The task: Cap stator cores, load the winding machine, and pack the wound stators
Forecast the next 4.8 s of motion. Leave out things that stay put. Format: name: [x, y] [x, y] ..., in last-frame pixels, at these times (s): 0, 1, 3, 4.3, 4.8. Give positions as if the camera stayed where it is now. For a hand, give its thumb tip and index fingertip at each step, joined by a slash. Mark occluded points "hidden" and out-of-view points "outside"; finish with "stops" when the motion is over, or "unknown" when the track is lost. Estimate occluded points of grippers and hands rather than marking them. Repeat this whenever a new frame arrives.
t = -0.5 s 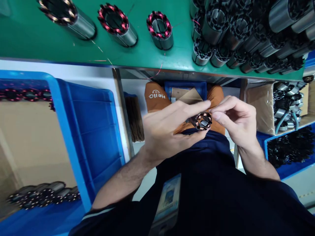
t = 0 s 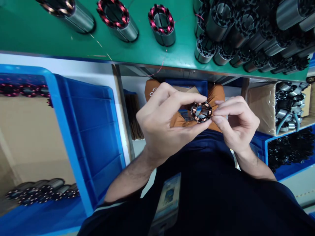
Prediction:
copper-wound stator: [201, 111] [200, 117] [212, 126] [224, 135] [212, 128]
blue-handled wire cutters: [289, 115] [289, 115] [289, 115] [289, 115] [296, 117]
left hand: [218, 118]/[205, 102] [206, 119]/[213, 113] [219, 129]/[224, 120] [248, 145]/[254, 125] [218, 135]/[218, 129]

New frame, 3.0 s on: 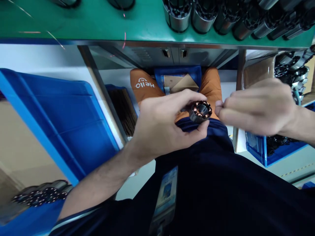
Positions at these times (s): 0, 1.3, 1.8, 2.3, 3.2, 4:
copper-wound stator: [200, 111] [212, 121] [199, 114] [191, 114] [143, 112] [153, 75]
blue-handled wire cutters: [297, 96] [297, 96] [291, 93] [266, 97] [171, 113] [184, 94]
left hand: [208, 115]/[213, 104] [242, 130]/[248, 105] [208, 122]/[206, 114] [214, 119]/[197, 121] [170, 119]/[148, 116] [147, 67]/[166, 85]

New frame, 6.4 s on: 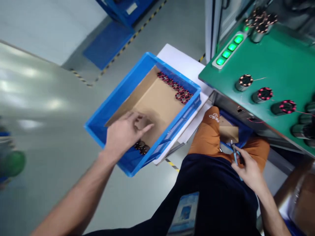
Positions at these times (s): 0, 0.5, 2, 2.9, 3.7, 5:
copper-wound stator: [244, 83] [241, 82] [253, 147] [266, 149] [139, 130] hidden
red-wound stator: [262, 95] [262, 95] [262, 95] [262, 95] hidden [266, 140]
blue-handled wire cutters: [235, 154] [246, 165] [267, 166] [265, 165] [253, 149] [265, 174]
left hand: [153, 124]/[145, 119] [251, 90]/[249, 86] [267, 161]/[254, 152] [283, 159]/[263, 153] [147, 130]/[142, 131] [272, 145]/[267, 144]
right hand: [233, 160]/[232, 147] [241, 170]/[240, 156] [259, 173]/[256, 152] [255, 164]/[262, 150] [246, 156]/[265, 132] [257, 180]/[257, 159]

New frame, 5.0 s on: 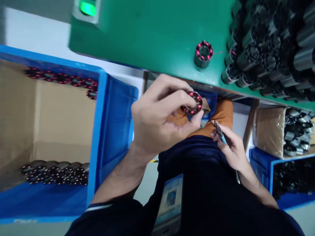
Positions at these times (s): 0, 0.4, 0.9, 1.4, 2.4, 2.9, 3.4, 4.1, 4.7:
red-wound stator: [192, 103] [198, 121] [197, 123] [201, 114] [187, 106] [58, 98] hidden hidden hidden
red-wound stator: [203, 54] [203, 54] [203, 54] [203, 54] [203, 54] [203, 54] [203, 54] [205, 103] [203, 116]
blue-handled wire cutters: [220, 133] [219, 131] [218, 131] [217, 125] [215, 119] [208, 122] [210, 126] [221, 127] [221, 125]
left hand: [200, 106]/[194, 108] [211, 123]/[202, 125] [208, 128]/[203, 129] [209, 117]/[201, 118] [195, 103]/[191, 108] [76, 99]/[68, 100] unknown
right hand: [217, 141]/[210, 124] [215, 142]/[206, 118] [216, 139]/[203, 122] [213, 132]/[210, 113] [210, 127]/[208, 112] [204, 130]/[203, 116] [206, 132]/[204, 121] [217, 136]/[212, 117] [216, 135]/[212, 113]

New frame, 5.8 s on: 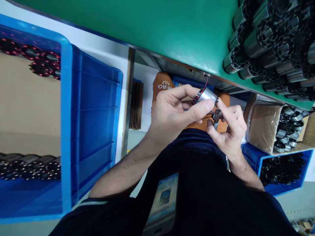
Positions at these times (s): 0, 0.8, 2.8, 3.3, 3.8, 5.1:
red-wound stator: [207, 99] [106, 90] hidden hidden hidden hidden
blue-handled wire cutters: [217, 118] [205, 114] outside stops
left hand: [226, 101]/[205, 106] [112, 94]/[114, 95] unknown
right hand: [208, 120]/[208, 102] [200, 121]/[213, 96] [277, 159]/[276, 153] [290, 157]/[291, 150] [281, 123]/[284, 121] [285, 131]/[284, 127]

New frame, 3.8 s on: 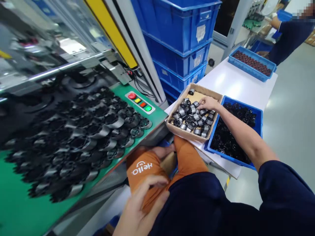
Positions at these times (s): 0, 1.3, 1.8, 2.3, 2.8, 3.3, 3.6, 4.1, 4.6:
pair of unwound stator cores: hidden [203, 105] [203, 104] [164, 116] outside [25, 146] [34, 146] outside hidden
left hand: [165, 189]/[165, 187] [197, 122]/[198, 120] [134, 192]/[138, 193] outside [13, 219]/[7, 217] [24, 218]/[3, 223] [22, 219]/[4, 222] [25, 215]/[15, 217] [131, 174]/[131, 171]

